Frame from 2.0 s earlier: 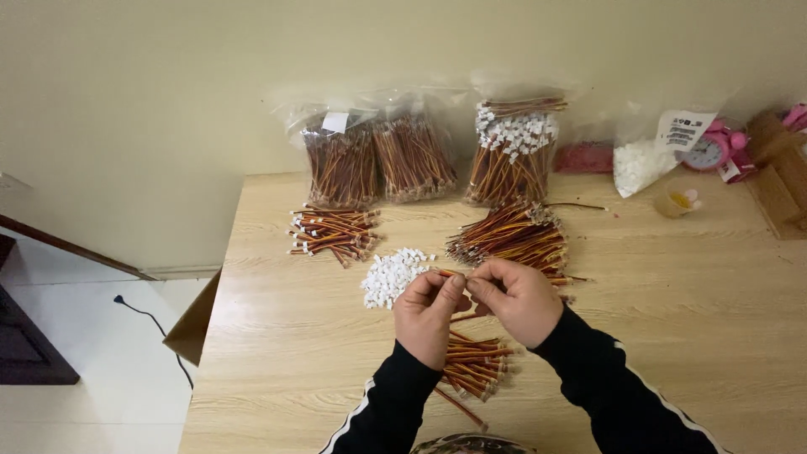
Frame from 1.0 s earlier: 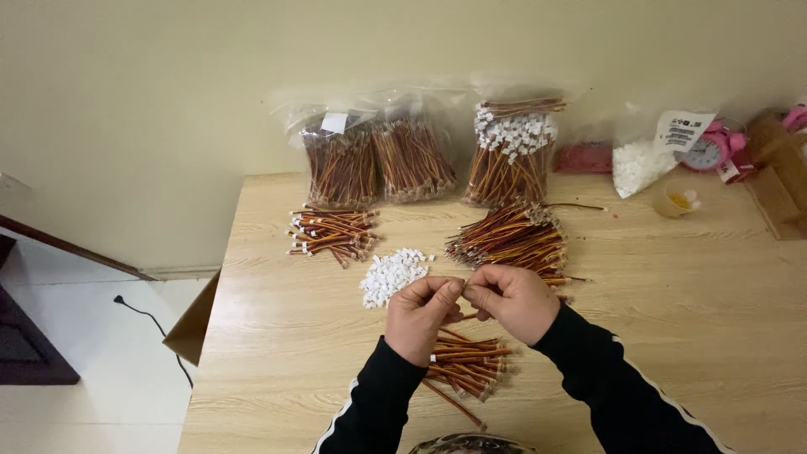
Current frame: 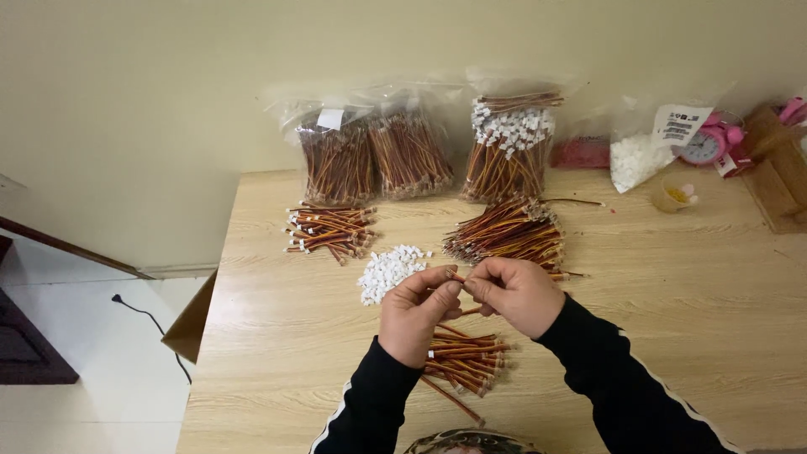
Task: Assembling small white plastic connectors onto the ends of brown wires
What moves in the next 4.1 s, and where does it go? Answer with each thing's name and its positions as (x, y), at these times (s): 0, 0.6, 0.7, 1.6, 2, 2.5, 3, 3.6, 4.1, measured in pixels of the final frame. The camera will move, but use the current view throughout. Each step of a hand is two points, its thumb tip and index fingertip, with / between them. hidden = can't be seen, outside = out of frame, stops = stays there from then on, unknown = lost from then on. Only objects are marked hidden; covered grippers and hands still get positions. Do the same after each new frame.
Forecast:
brown and orange ribbon wire: (460, 280) (461, 278) (462, 280) (460, 276) (460, 276) (457, 281) (460, 300) (463, 331) (453, 312)
left hand: (457, 285)/(453, 271) (443, 277)/(449, 268) (442, 271)/(451, 270) (435, 279)/(443, 263) (446, 293)/(449, 264) (442, 293)/(450, 270) (448, 297)/(450, 300) (380, 319)/(374, 314) (391, 310)/(383, 310)
right hand: (467, 282)/(468, 289) (468, 281)/(471, 288) (470, 280)/(471, 288) (466, 279)/(467, 287) (463, 279)/(471, 291) (461, 285)/(469, 293) (462, 299)/(464, 303) (470, 333)/(471, 338) (462, 315)/(463, 319)

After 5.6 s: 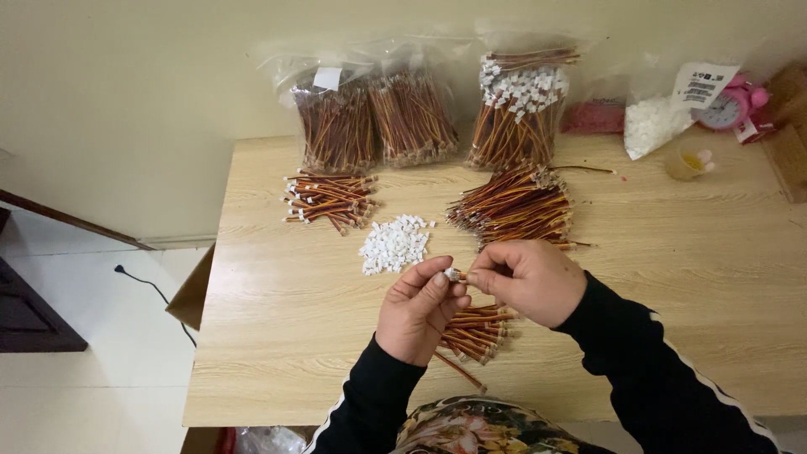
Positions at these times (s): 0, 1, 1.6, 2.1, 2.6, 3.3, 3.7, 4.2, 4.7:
brown and orange ribbon wire: (463, 276) (463, 276) (463, 271) (469, 275) (459, 266) (467, 260) stops
small white plastic connector: (450, 274) (452, 274) (450, 269) (463, 272) (454, 263) (458, 258) (463, 262) (459, 264) (452, 260)
left hand: (442, 278)/(449, 262) (440, 275)/(445, 262) (442, 273)/(444, 263) (453, 265)/(457, 277) (443, 262)/(452, 269) (446, 260)/(456, 256) (455, 263)/(460, 269) (447, 262)/(457, 260) (446, 265)/(451, 249)
right hand: (475, 277)/(479, 287) (471, 276)/(479, 280) (476, 270)/(482, 276) (474, 273)/(484, 280) (464, 265)/(466, 274) (476, 262)/(480, 271) (471, 268)/(478, 277) (472, 264)/(478, 273) (478, 265)/(479, 275)

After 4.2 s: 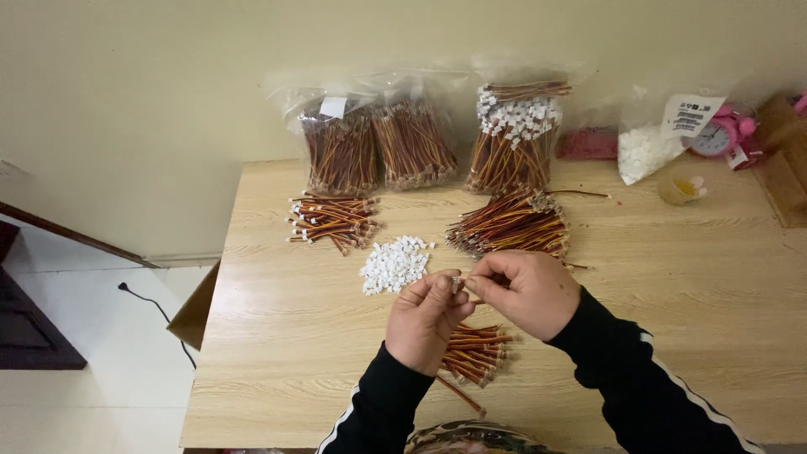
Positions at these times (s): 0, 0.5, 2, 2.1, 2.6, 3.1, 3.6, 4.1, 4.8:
brown and orange ribbon wire: (464, 282) (463, 284) (466, 284) (465, 287) (465, 295) (455, 290) (435, 292) (432, 302) (434, 289)
small white plastic connector: (456, 284) (450, 280) (454, 280) (454, 283) (453, 293) (445, 288) (429, 289) (428, 297) (427, 288)
left hand: (445, 282)/(455, 280) (444, 285)/(449, 269) (450, 286)/(452, 274) (450, 288)/(453, 275) (447, 300)/(448, 285) (440, 294)/(442, 279) (423, 295)/(426, 281) (420, 301)/(426, 288) (421, 291)/(426, 278)
right hand: (468, 284)/(475, 293) (474, 285)/(475, 295) (474, 285)/(479, 292) (476, 286)/(481, 293) (471, 297)/(479, 309) (459, 295)/(462, 296) (441, 296)/(440, 296) (438, 298)/(441, 309) (435, 290)/(443, 292)

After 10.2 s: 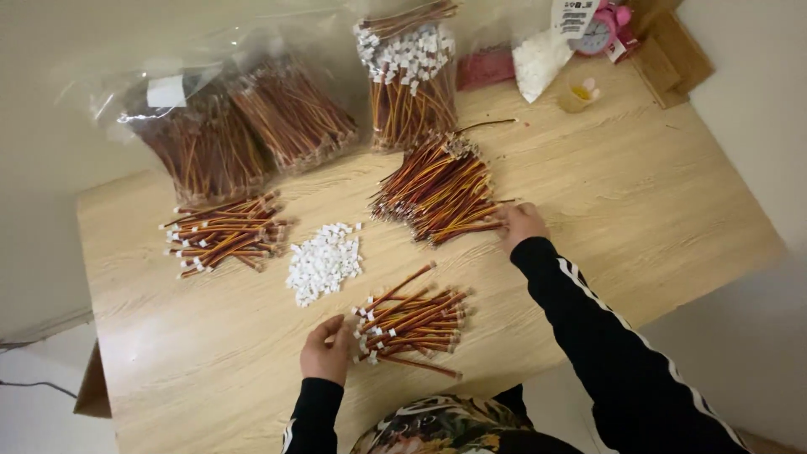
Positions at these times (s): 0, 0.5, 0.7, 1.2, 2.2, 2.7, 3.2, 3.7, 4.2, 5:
brown and orange ribbon wire: (469, 228) (476, 220) (462, 206) (394, 261) (415, 236) (380, 276) (382, 279) (364, 270) (366, 269) (361, 258)
left hand: (349, 324)/(343, 321) (353, 317)/(353, 307) (348, 301)/(346, 288) (398, 271)/(404, 253) (345, 285)/(351, 285) (345, 294)/(354, 295) (341, 294)/(348, 300) (351, 278)/(359, 278) (359, 272)/(362, 273) (339, 282)/(335, 254)
right hand: (501, 227)/(505, 216) (506, 220)/(510, 220) (499, 203)/(506, 198) (400, 285)/(380, 255) (483, 197)/(478, 202) (391, 259)/(391, 259) (397, 269)/(399, 270) (368, 275)/(372, 282) (366, 271)/(372, 286) (369, 262)/(376, 277)

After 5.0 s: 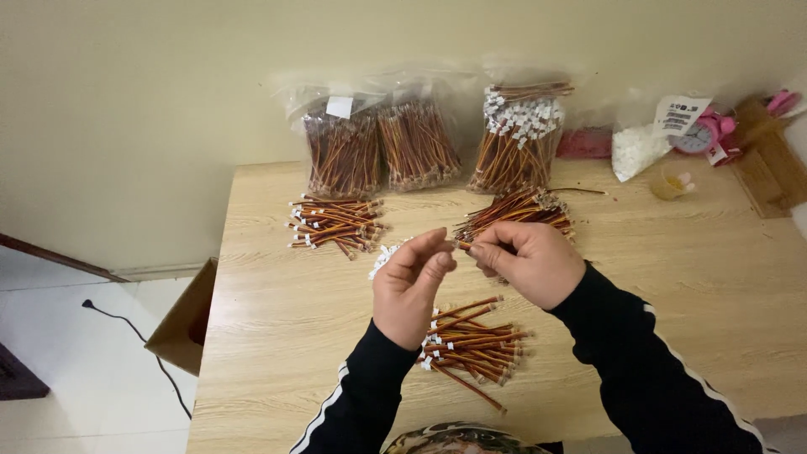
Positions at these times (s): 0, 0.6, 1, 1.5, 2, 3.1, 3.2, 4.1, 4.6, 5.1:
brown and orange ribbon wire: (464, 246) (454, 264) (458, 274) (486, 298) (478, 290) (462, 250) stops
left hand: (447, 255)/(448, 235) (440, 262)/(444, 256) (416, 265)/(416, 263) (414, 297)/(406, 293) (407, 300)/(405, 294) (440, 253)/(443, 237) (440, 253)/(443, 238) (436, 249)/(440, 234) (439, 250)/(441, 237) (438, 254)/(439, 241)
right hand: (472, 249)/(473, 263) (462, 259)/(463, 273) (464, 276)/(470, 285) (493, 301)/(493, 307) (483, 289)/(484, 298) (476, 251)/(481, 266) (475, 250)/(481, 266) (469, 250)/(477, 256) (471, 249)/(479, 254) (466, 251)/(472, 257)

